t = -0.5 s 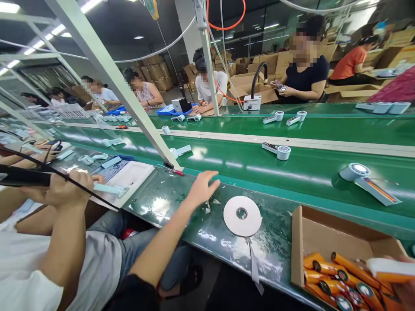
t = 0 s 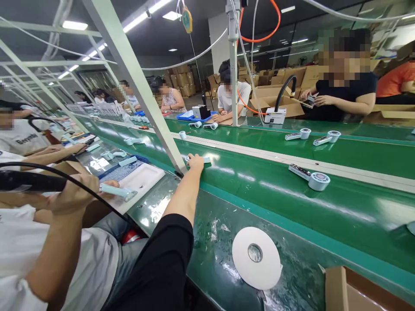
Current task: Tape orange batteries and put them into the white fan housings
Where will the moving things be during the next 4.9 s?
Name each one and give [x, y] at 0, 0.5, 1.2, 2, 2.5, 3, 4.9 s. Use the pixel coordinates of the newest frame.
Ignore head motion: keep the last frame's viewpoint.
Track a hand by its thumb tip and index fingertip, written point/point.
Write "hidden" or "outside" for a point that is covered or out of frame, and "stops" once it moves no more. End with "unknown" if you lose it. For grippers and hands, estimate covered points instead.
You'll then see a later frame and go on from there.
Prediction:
white foam tape roll: [256, 257] [256, 257] [256, 257] [256, 257] [266, 243] hidden [243, 237]
white fan housing: [259, 191] [346, 231] [363, 227] [379, 225] outside stops

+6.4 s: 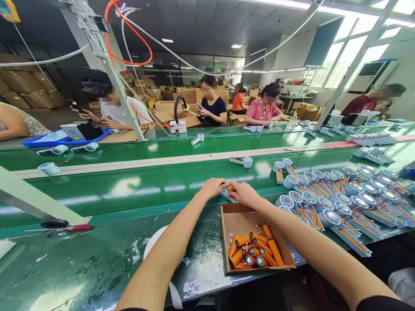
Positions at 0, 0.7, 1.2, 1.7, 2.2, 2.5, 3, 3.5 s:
white foam tape roll: [160, 249] [169, 246] [175, 228] [185, 240] [188, 246] [188, 244] [187, 247] [188, 251]
orange battery: [230, 190] [249, 182] [266, 174] stops
white fan housing: [228, 194] [255, 164] [262, 170] stops
orange battery: hidden hidden hidden hidden hidden [250, 214] [247, 213] [249, 225]
left hand: [227, 187]/[224, 185] [172, 266]/[177, 242] [176, 253]/[179, 232] [184, 258]/[189, 243] [178, 266]/[187, 249] [181, 265]/[188, 249] [182, 266]/[189, 249] [180, 271]/[190, 253]
right hand: [231, 193]/[229, 187] [253, 174]/[255, 174] [248, 188]/[248, 193] [242, 286]/[247, 284] [266, 232]/[259, 230] [255, 214]/[248, 209] [244, 220]/[244, 210] [242, 225]/[240, 206]

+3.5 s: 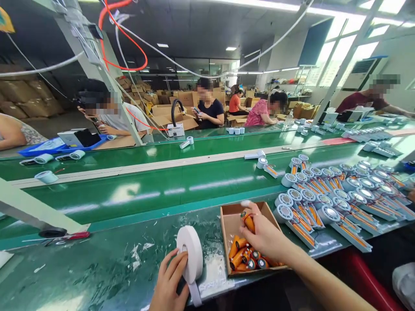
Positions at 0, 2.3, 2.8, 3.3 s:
white foam tape roll: [189, 253] [178, 250] stops
white fan housing: hidden [26, 218] [125, 200] [213, 184]

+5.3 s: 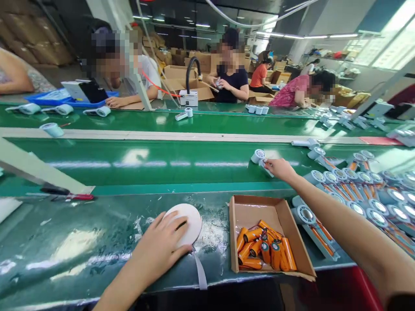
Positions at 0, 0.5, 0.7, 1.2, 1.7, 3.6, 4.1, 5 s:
white foam tape roll: [182, 225] [217, 224] [197, 209] [197, 253] [227, 250] [166, 225] stops
white fan housing: [262, 161] [319, 157] stops
orange battery: hidden hidden hidden [281, 252] [283, 261] hidden hidden [301, 222]
white fan housing: hidden hidden hidden hidden hidden hidden [171, 158] [237, 172]
left hand: [191, 244]/[195, 224] [209, 241]/[218, 233] [205, 240]/[204, 222] [202, 275]/[203, 253] [210, 270]/[231, 263] unknown
right hand: [264, 166]/[263, 167] outside outside [280, 252]/[283, 248] [285, 267]/[280, 243] unknown

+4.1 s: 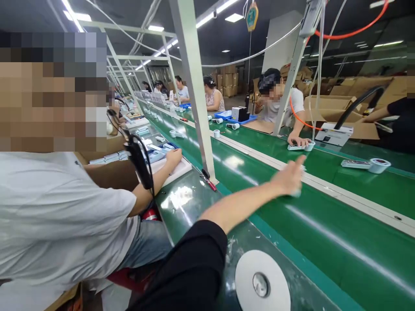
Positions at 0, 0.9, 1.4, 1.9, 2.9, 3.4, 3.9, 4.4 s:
white fan housing: [296, 188] outside outside outside outside outside outside outside
left hand: [302, 179]/[305, 159] outside outside outside outside outside outside outside

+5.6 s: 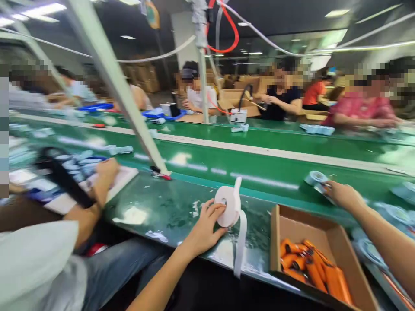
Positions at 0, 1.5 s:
white foam tape roll: [227, 206] [244, 216]
left hand: [224, 228]/[227, 210] [242, 230]/[250, 221]

